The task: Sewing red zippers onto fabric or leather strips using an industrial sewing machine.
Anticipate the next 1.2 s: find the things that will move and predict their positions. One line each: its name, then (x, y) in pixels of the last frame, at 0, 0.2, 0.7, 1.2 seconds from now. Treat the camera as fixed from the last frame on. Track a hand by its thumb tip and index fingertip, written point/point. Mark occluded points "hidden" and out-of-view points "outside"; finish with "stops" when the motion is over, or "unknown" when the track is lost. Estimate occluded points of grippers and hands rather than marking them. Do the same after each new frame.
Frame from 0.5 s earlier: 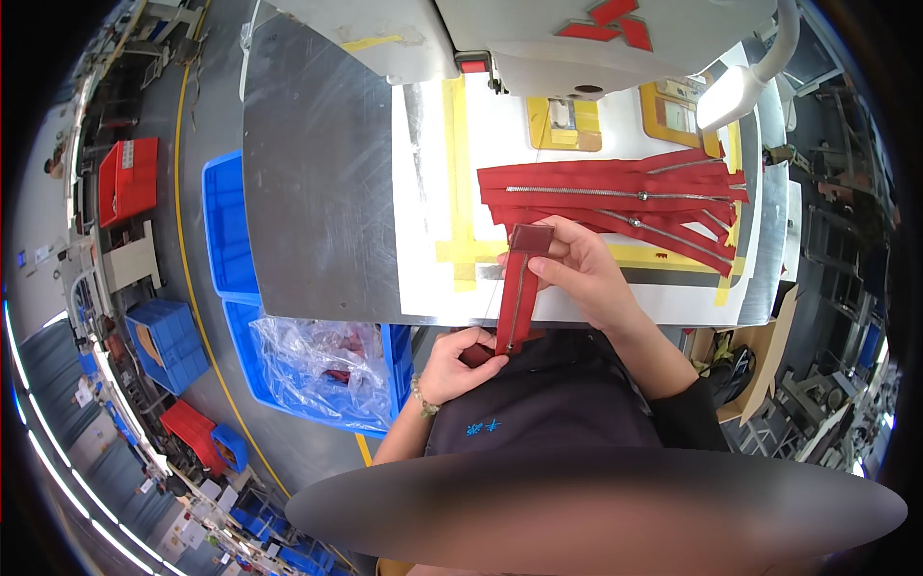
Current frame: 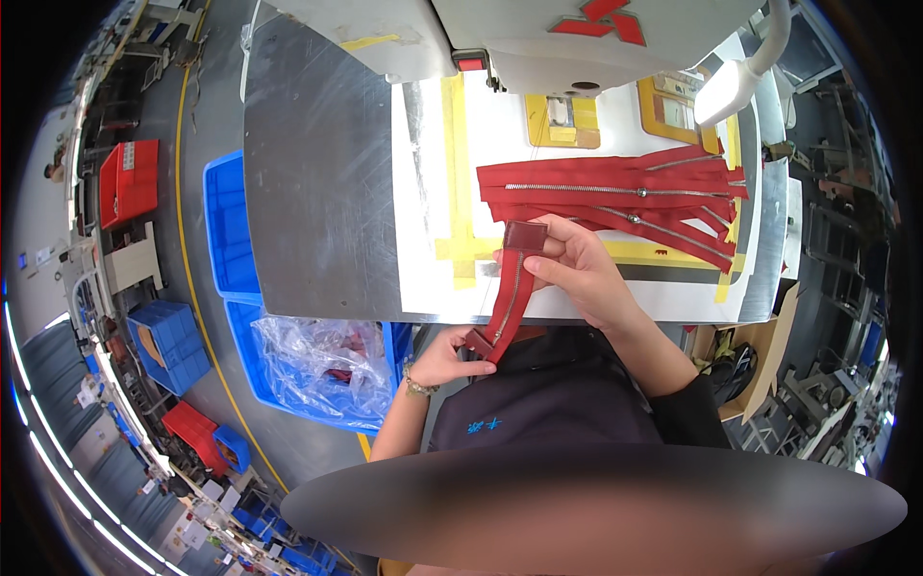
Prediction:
red zipper with leather end tab: (515, 288) (512, 285) (514, 274) (423, 246)
red zipper with leather end tab: (475, 343) (459, 340) (395, 335) (243, 266)
left hand: (494, 370)/(493, 347) (475, 366)/(474, 348) (395, 358)/(392, 340) (238, 290)/(229, 281)
right hand: (528, 262)/(511, 231) (526, 263)/(509, 229) (524, 260)/(506, 231) (421, 290)/(396, 264)

